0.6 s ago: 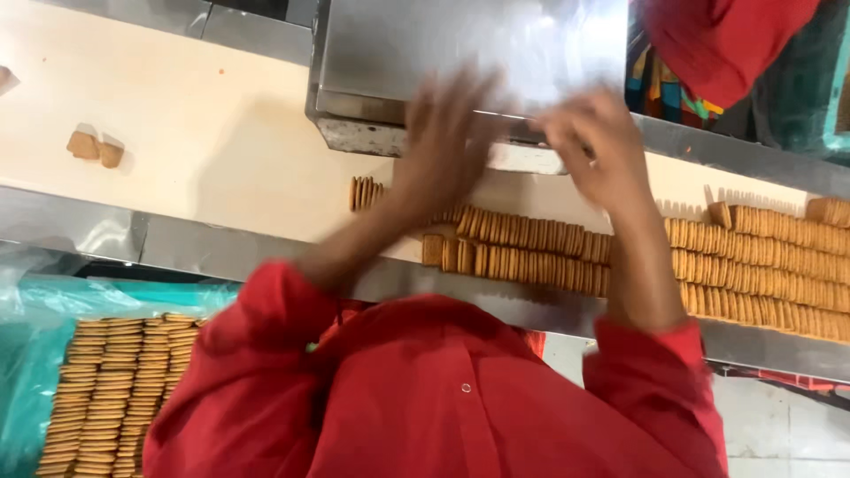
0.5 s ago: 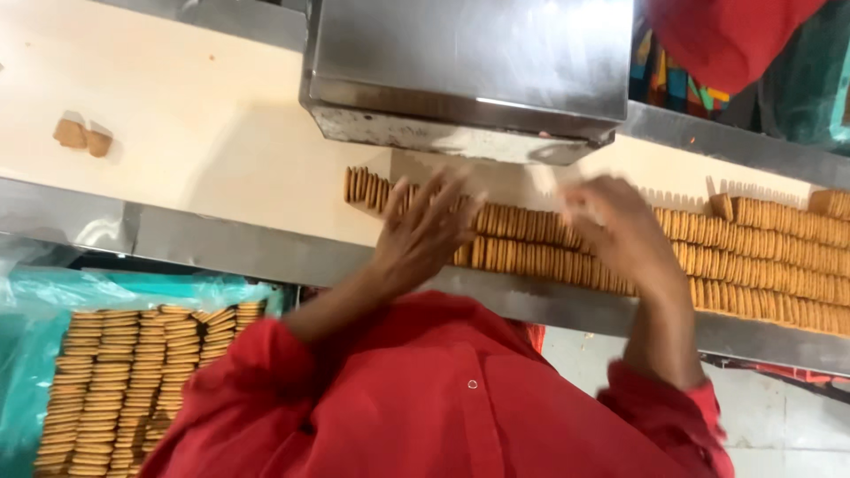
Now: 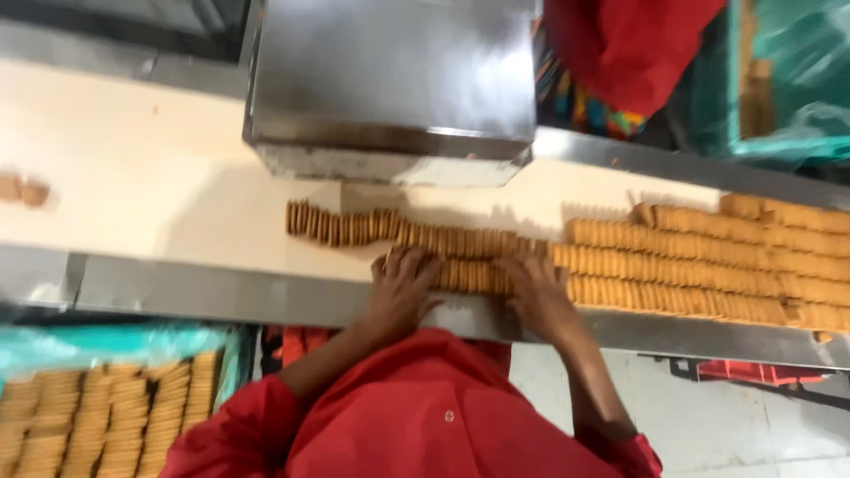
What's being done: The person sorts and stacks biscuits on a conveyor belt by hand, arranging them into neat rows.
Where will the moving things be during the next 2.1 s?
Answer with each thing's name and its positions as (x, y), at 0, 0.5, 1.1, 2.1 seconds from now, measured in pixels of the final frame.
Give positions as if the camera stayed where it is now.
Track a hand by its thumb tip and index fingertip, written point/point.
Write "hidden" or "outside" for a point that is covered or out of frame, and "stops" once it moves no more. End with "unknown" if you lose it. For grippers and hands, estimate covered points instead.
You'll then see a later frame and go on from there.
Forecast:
stack of golden biscuits: (467, 275) (469, 282) (412, 59) outside
left hand: (439, 304)/(439, 263) (441, 300)/(441, 257) (406, 102)/(403, 39) (419, 9)/outside
right hand: (512, 304)/(499, 263) (518, 303)/(477, 267) (422, 112)/(429, 38) outside

